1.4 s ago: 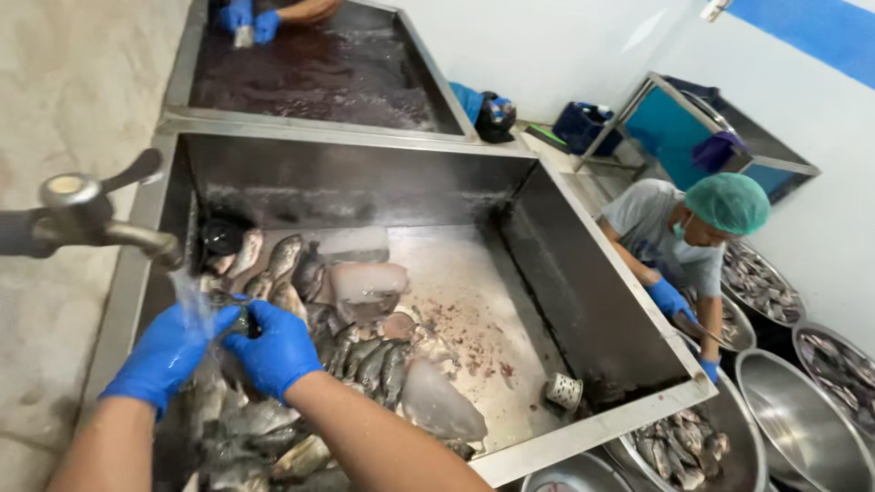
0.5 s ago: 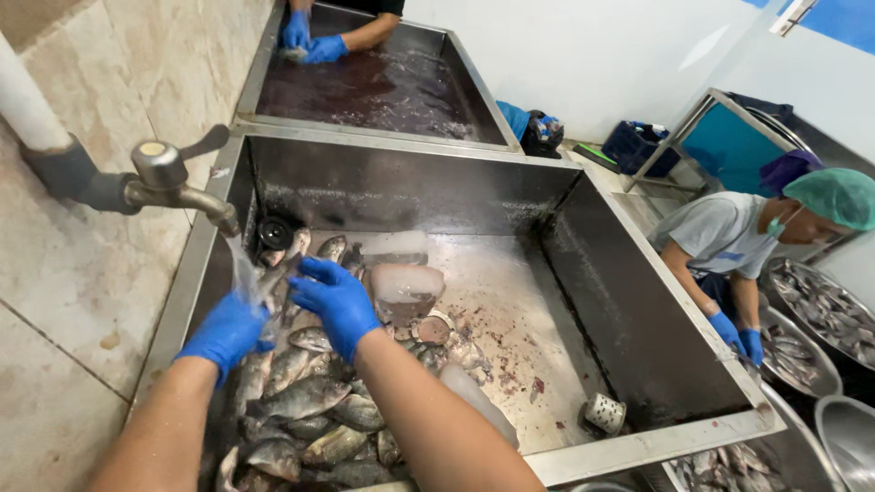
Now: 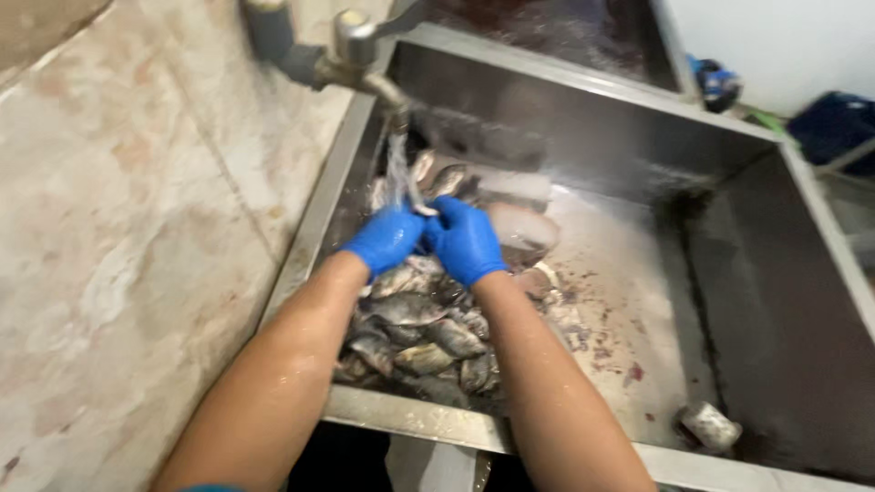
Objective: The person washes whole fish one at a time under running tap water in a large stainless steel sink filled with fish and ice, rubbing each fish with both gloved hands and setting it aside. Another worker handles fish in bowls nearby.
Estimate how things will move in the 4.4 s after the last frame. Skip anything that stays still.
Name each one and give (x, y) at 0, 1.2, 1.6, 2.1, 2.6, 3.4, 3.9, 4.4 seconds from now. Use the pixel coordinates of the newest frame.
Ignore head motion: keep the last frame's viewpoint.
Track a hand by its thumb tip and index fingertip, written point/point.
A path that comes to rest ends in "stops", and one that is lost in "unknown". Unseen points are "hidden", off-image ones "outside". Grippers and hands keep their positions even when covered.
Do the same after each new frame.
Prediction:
small silver-grey fish: (421, 208) (413, 198) (419, 188) (422, 192) (419, 184) (410, 187) (398, 195) (384, 186)
left hand: (421, 223)/(431, 230) (405, 184)/(422, 202) (412, 192)/(409, 185) (425, 190)/(395, 179) (404, 178)/(398, 175) (407, 200)/(408, 199) (394, 178)/(389, 188) (377, 176)/(373, 189)
right hand: (429, 219)/(432, 208) (428, 203)/(449, 190) (414, 210)/(414, 198) (412, 214)/(400, 214) (406, 210)/(408, 218) (459, 181)/(472, 179) (400, 183)/(406, 188) (377, 199)/(378, 178)

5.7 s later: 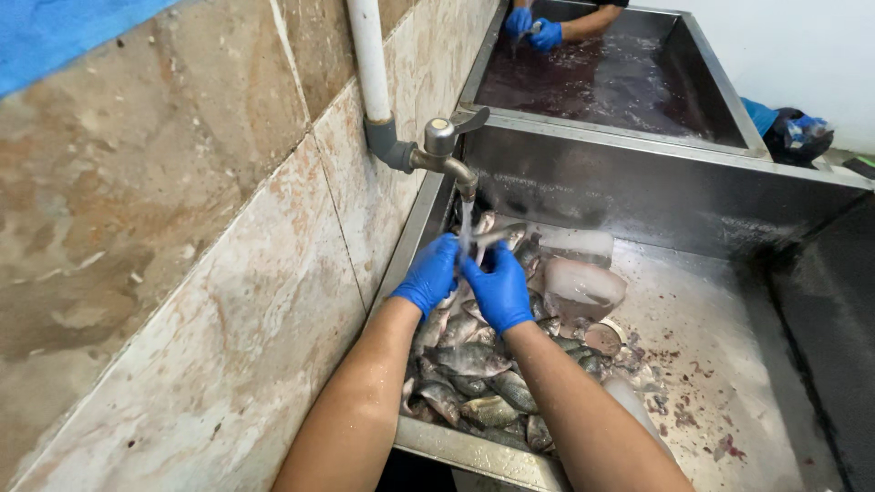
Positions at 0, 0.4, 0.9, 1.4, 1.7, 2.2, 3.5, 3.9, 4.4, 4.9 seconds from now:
small silver-grey fish: (479, 246) (473, 268) outside hidden hidden hidden hidden hidden hidden hidden
grey tilapia fish: (469, 359) (469, 359) (469, 359) (469, 359) (469, 359) (462, 360) (489, 254) (489, 259) (500, 271) (507, 253)
left hand: (455, 237)/(463, 254) (469, 254)/(467, 273) (449, 290)/(437, 300) (468, 295)/(456, 300) (475, 290)/(461, 291) (471, 293)/(465, 290) (477, 262)/(493, 275) (487, 278)/(498, 277) (496, 273)/(501, 281) (505, 280)/(497, 270)
right hand: (466, 259)/(478, 250) (486, 263)/(490, 275) outside unknown

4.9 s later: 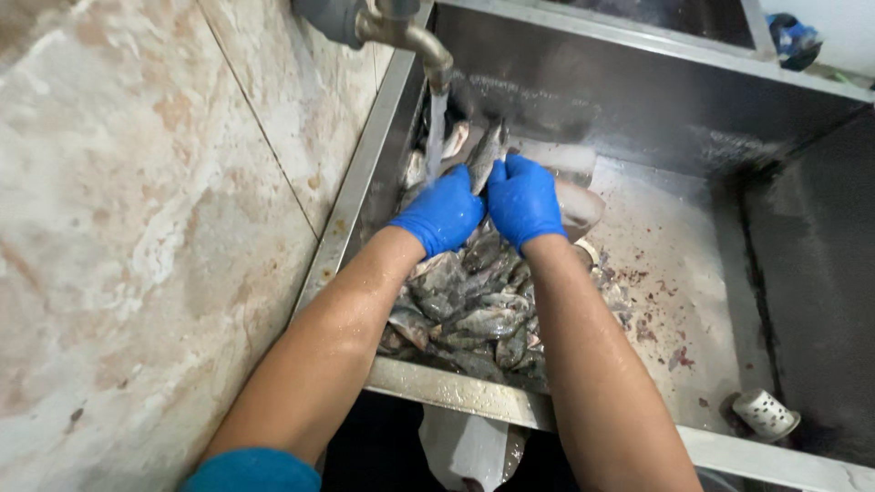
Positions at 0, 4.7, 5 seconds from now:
grey tilapia fish: (484, 164) (477, 167) (454, 152)
left hand: (480, 197)/(471, 184) (434, 184)/(444, 172) (426, 156)/(433, 158)
right hand: (497, 164)/(501, 173) (533, 161)/(531, 181) (448, 172)/(457, 175)

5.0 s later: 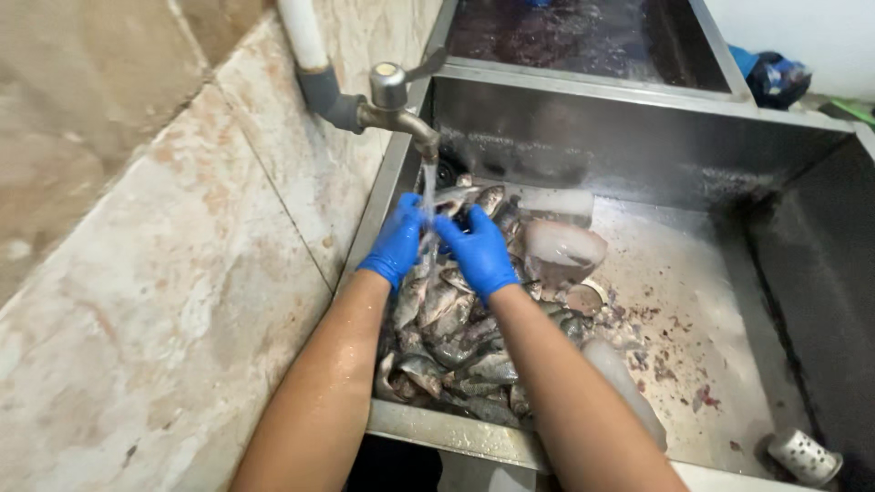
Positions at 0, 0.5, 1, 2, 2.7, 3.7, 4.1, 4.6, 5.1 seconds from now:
grey tilapia fish: (444, 205) (444, 224) (449, 230) (441, 220) (445, 231) (461, 236) hidden hidden hidden
grey pale-bellied fish: (492, 366) (492, 366) (492, 366) (492, 366) (492, 366) (492, 366) (492, 366) (492, 366) (482, 351)
left hand: (421, 210)/(428, 211) (424, 211)/(446, 225) (440, 219)/(443, 252) (424, 206)/(444, 210) (439, 220)/(433, 221) (387, 192)/(395, 221) (426, 270)/(420, 282) (440, 282)/(420, 297) (446, 276)/(428, 283)
right hand: (441, 223)/(451, 226) (456, 222)/(453, 224) (445, 247)/(450, 237) (452, 211)/(458, 217) (432, 246)/(430, 244) (467, 235)/(454, 250) outside (772, 312)/(767, 293) (502, 379)/(489, 348)

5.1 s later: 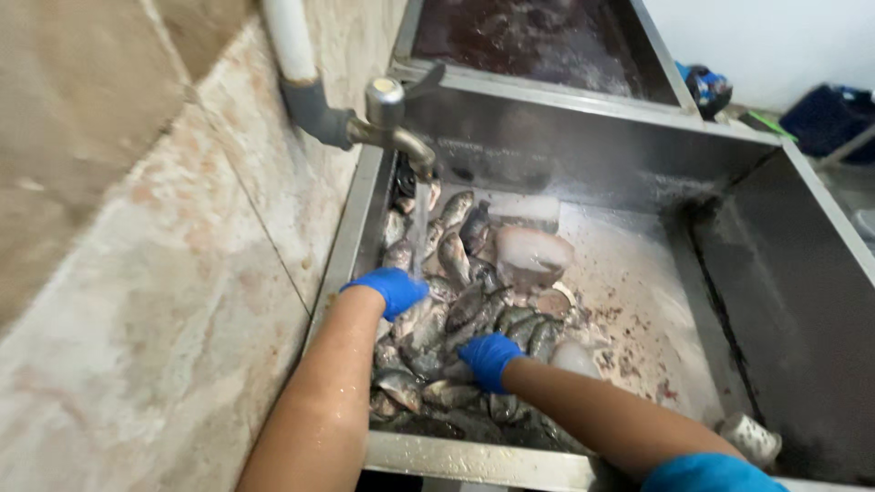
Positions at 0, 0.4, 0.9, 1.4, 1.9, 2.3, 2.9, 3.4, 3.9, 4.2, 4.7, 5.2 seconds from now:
grey pale-bellied fish: (462, 361) (429, 312) (445, 245) (438, 250) (437, 253) (442, 241) (466, 254) (457, 228) (469, 245) (449, 233) (455, 243) (467, 240)
left hand: (427, 289)/(407, 296) (418, 288)/(410, 308) (440, 248)/(437, 272) (427, 263)/(441, 265) (429, 244)/(434, 266) (441, 249)/(448, 257) (463, 267)/(476, 263) (460, 257)/(447, 239) (467, 255)/(466, 265) (455, 227)/(456, 236) (452, 227)/(445, 224) (458, 237)/(455, 248)
right hand: (483, 388)/(468, 357) (454, 319)/(465, 308) (449, 244)/(449, 234) (443, 246)/(447, 240) (426, 275)/(435, 261) (440, 272)/(452, 263) (474, 264)/(464, 264) (466, 233)/(465, 225) (476, 245)/(482, 239) (458, 249)/(460, 225) (448, 255)/(439, 246) (454, 269)/(443, 272)

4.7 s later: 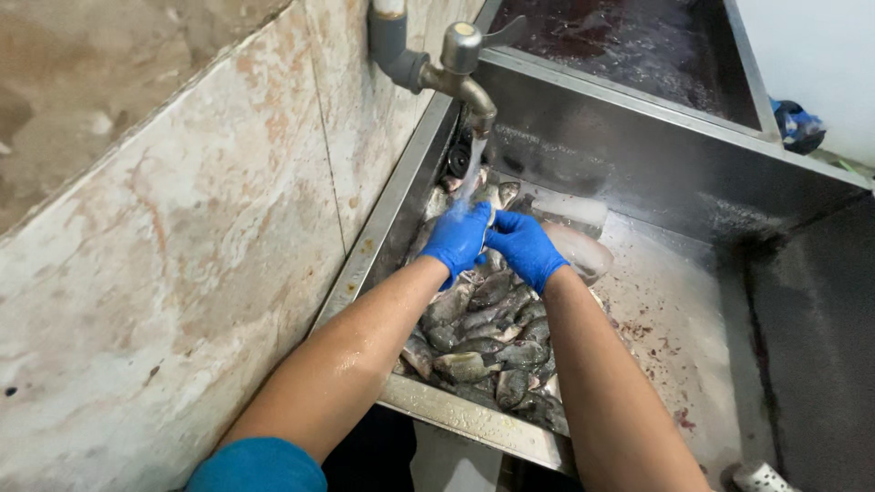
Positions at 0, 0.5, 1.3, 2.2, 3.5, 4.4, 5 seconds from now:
grey pale-bellied fish: (488, 221) (499, 221) (480, 218) (465, 213) (458, 218) (435, 202) hidden
left hand: (488, 205)/(482, 203) (492, 217)/(488, 229) (482, 208)/(466, 197) (457, 193)/(465, 215) (448, 196)/(449, 213) (427, 185)/(441, 196) (433, 248)/(424, 256)
right hand: (479, 234)/(473, 224) (482, 249)/(471, 250) (471, 241)/(464, 244) (464, 222)/(475, 213) (468, 221)/(465, 221) (427, 217)/(420, 223) outside

